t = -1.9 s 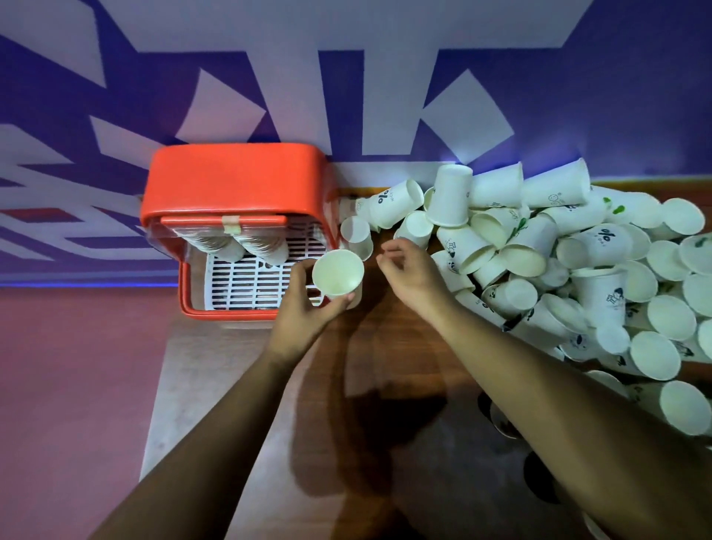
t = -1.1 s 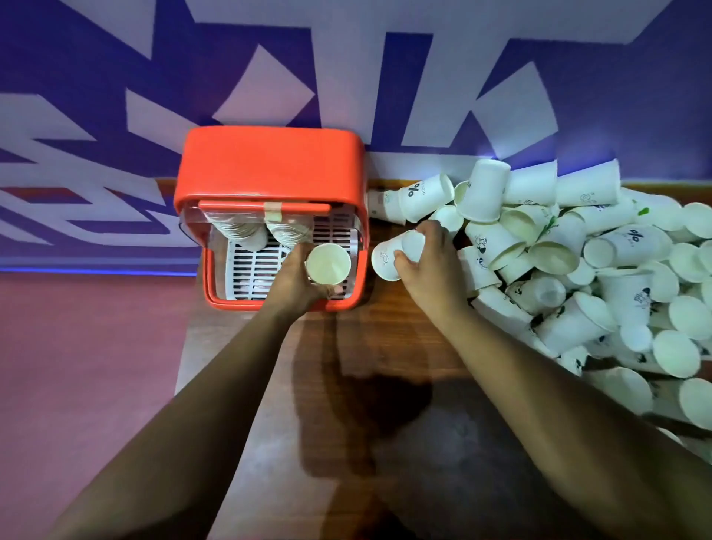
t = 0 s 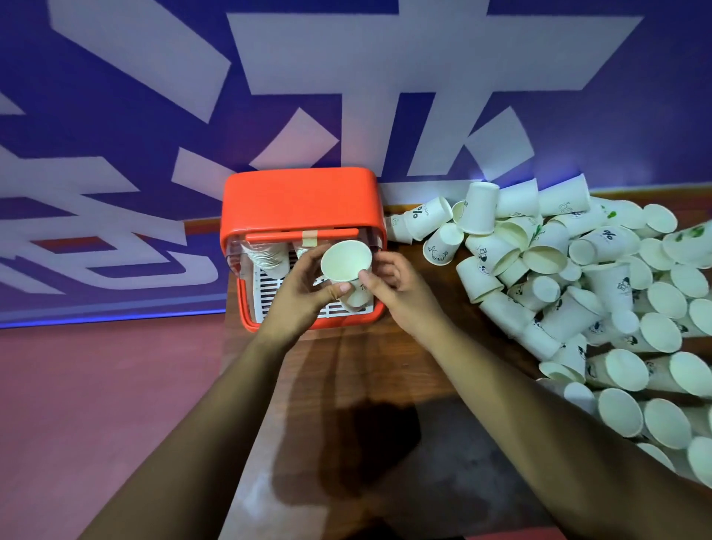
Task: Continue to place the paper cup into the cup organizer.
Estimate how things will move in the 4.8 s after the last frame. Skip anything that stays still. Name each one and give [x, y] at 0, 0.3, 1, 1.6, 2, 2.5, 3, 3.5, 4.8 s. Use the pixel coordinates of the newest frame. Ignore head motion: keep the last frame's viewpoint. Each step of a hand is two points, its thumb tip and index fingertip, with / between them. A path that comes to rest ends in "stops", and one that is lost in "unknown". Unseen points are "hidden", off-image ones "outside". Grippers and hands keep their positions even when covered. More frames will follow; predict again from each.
white paper cup: [347, 265] [349, 271] [355, 292] [357, 294] [357, 294] [357, 294] [357, 294] [357, 294] hidden
white paper cup: [506, 313] [506, 313] [506, 313] [506, 313] [506, 313] [498, 323] [460, 304] [336, 276] hidden
white paper cup: [572, 313] [572, 313] [572, 313] [572, 313] [572, 313] [576, 318] [562, 295] [443, 290] [358, 291]
left hand: [350, 287]/[336, 253] [350, 295]/[335, 255] [345, 312]/[338, 277] [402, 330]/[399, 322] [509, 336]/[510, 302] [503, 335]/[511, 310] [487, 327]/[465, 286] [364, 291]/[332, 263] [343, 303]/[344, 282]
right hand: [358, 274]/[366, 258] [355, 286]/[361, 250] [363, 305]/[374, 276] [527, 329]/[540, 316] [585, 333]/[599, 313] [592, 333]/[592, 328] [569, 317]/[572, 316] [445, 307]/[463, 263] [361, 316]/[365, 268]

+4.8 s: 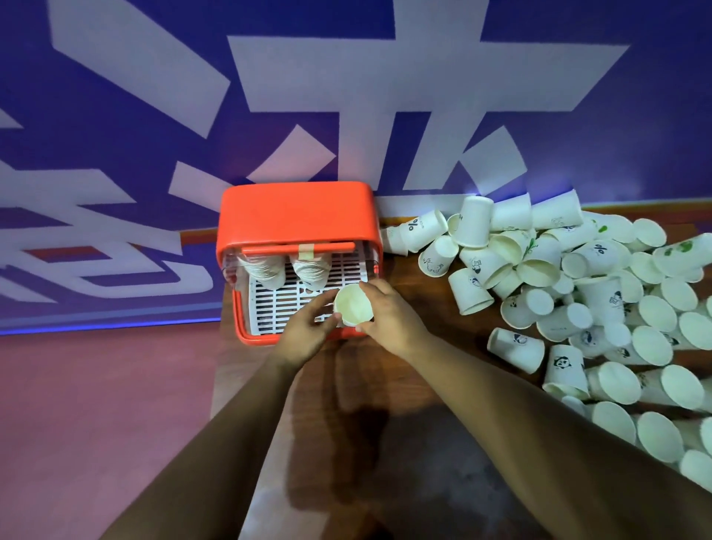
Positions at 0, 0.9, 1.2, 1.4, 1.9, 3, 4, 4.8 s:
white paper cup with blue print: [516, 350] [516, 350] [520, 348] [517, 353] [487, 355] [356, 317] [350, 299] hidden
paper cup with green leaf print: [555, 412] [555, 412] [555, 412] [555, 412] [547, 412] [470, 345] [390, 319] [346, 299]
left hand: [339, 316]/[340, 295] [469, 359]/[465, 344] [513, 367]/[506, 332] [521, 368]/[521, 332] [507, 379]/[486, 335] [385, 339]/[345, 306] [345, 317]/[327, 285] [342, 309]/[328, 280]
right hand: [356, 329]/[361, 281] [565, 379]/[574, 357] [584, 367]/[592, 350] [579, 366]/[588, 350] [558, 430]/[551, 388] [471, 352]/[472, 349] [384, 326]/[397, 309] [351, 317]/[364, 287]

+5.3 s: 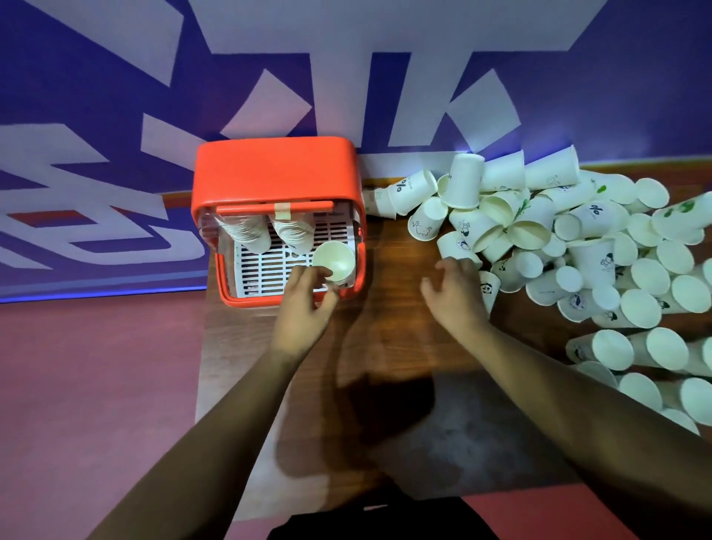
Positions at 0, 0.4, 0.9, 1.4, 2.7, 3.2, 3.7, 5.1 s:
paper cup with panda print: [487, 292] [457, 292] [439, 294] [388, 303] [329, 255] hidden hidden hidden
white paper cup with blue print: [476, 228] [476, 228] [476, 228] [476, 228] [416, 257] [348, 256] [336, 262] [336, 261]
white paper cup: [457, 248] [457, 248] [457, 248] [457, 248] [457, 248] [457, 248] [457, 248] [454, 273]
white paper cup with dark print: [516, 271] [516, 271] [516, 271] [516, 271] [516, 271] [516, 271] [516, 271] [504, 290]
left hand: [332, 287]/[330, 277] [407, 320]/[412, 301] [468, 332]/[441, 279] [438, 320]/[405, 277] [349, 279]/[325, 241] [313, 264]/[321, 257] [321, 267]/[324, 252] [440, 292]/[470, 264]
right hand: [427, 279]/[440, 270] [466, 310]/[486, 305] [477, 310]/[478, 281] [464, 274]/[469, 285] [422, 259]/[434, 234] [345, 275]/[361, 233] [332, 282]/[341, 234] [519, 292]/[520, 270]

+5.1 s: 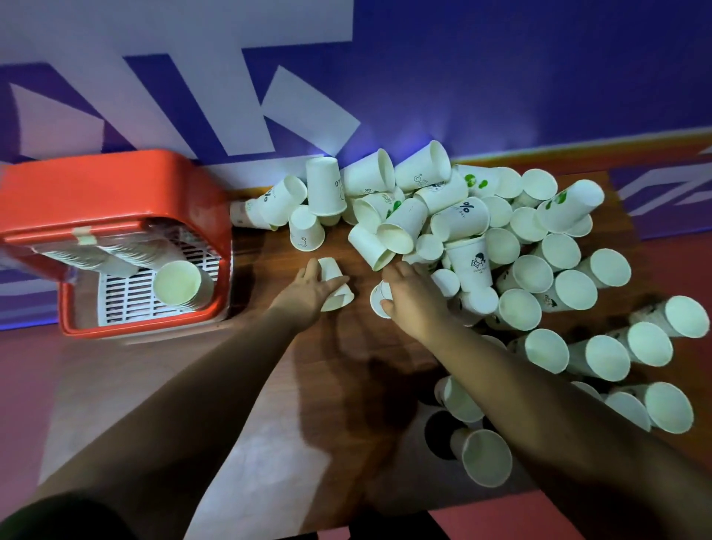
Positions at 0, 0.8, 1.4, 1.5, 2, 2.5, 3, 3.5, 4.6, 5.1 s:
white paper cup: [333, 284] [141, 289] [131, 265] [151, 273] [133, 278] hidden hidden hidden hidden hidden
white paper cup with dark print: [384, 298] [272, 297] [222, 295] [227, 291] [182, 280] [112, 259] [142, 264] [164, 273] [171, 282] [171, 282]
left hand: [313, 306]/[344, 273] [155, 305]/[122, 265] [154, 283]/[117, 251] [169, 294]/[139, 257] [128, 290]/[136, 275] [99, 277]/[99, 244] [134, 291]/[120, 245] [157, 294]/[145, 257] [297, 378]/[292, 365] [451, 436]/[440, 372]
right hand: [387, 301]/[389, 277] [281, 301]/[293, 293] [225, 302]/[245, 294] [230, 299]/[251, 292] [185, 293]/[206, 280] [99, 269]/[128, 241] [145, 288]/[162, 245] [171, 291]/[189, 257] [435, 384]/[451, 351] [478, 503]/[502, 442]

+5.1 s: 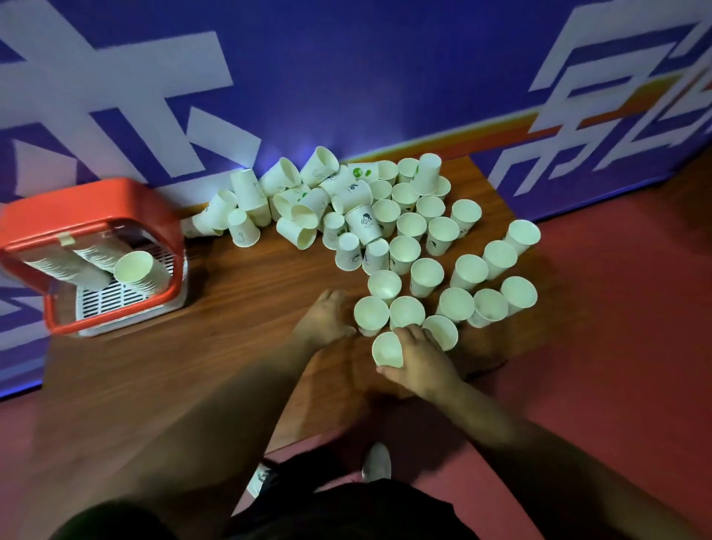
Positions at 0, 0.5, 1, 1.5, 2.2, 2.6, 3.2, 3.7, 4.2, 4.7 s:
white paper cup: [370, 315] [377, 317] [311, 304] [100, 267] [149, 268] hidden hidden hidden hidden hidden
white paper cup: [388, 351] [396, 344] [368, 313] [209, 264] [146, 234] [113, 249] [129, 265] stops
left hand: [353, 330]/[342, 292] [381, 334]/[378, 295] [319, 314]/[301, 287] [112, 271]/[70, 256] [149, 275]/[128, 252] [108, 266]/[120, 260] [109, 266]/[123, 262] [118, 305]/[115, 301] [325, 287]/[317, 289] [414, 320]/[395, 290]
right hand: [377, 369]/[393, 330] [393, 377]/[402, 349] [373, 334]/[377, 330] [214, 279]/[219, 248] [144, 244]/[165, 211] [111, 265]/[127, 228] [138, 279]/[136, 244] [233, 284]/[248, 259] [415, 287]/[430, 268] [434, 353]/[458, 316]

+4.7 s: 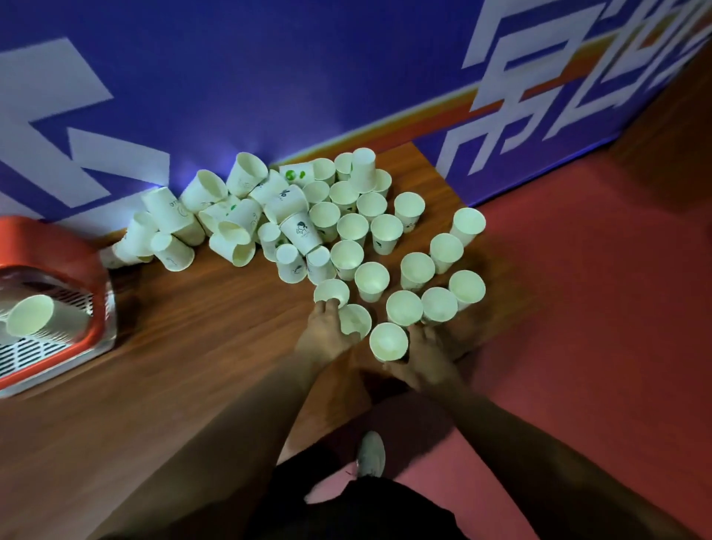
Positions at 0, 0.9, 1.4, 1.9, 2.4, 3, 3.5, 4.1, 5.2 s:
white paper cup: [354, 322] [255, 311] outside outside hidden hidden hidden hidden hidden
white paper cup: [388, 342] [325, 306] [96, 298] [18, 283] outside [20, 313] [16, 292] hidden hidden
stack of white paper cups: [49, 320] [49, 320] [49, 320] [49, 320] [49, 320] [49, 319] [45, 298] [48, 293] [51, 293]
left hand: [358, 334]/[337, 303] [270, 324]/[250, 293] outside [34, 331]/[0, 311] [7, 349]/[12, 318] outside/[29, 322] [12, 319]/[18, 300] [24, 320]/[27, 303] [167, 264]/[163, 252]
right hand: [381, 367]/[405, 322] [318, 324]/[338, 285] [91, 324]/[121, 279] [24, 302]/[55, 254] outside/[9, 281] [27, 340]/[65, 317] [37, 322]/[57, 298] [34, 315]/[63, 292] [214, 263]/[228, 246]

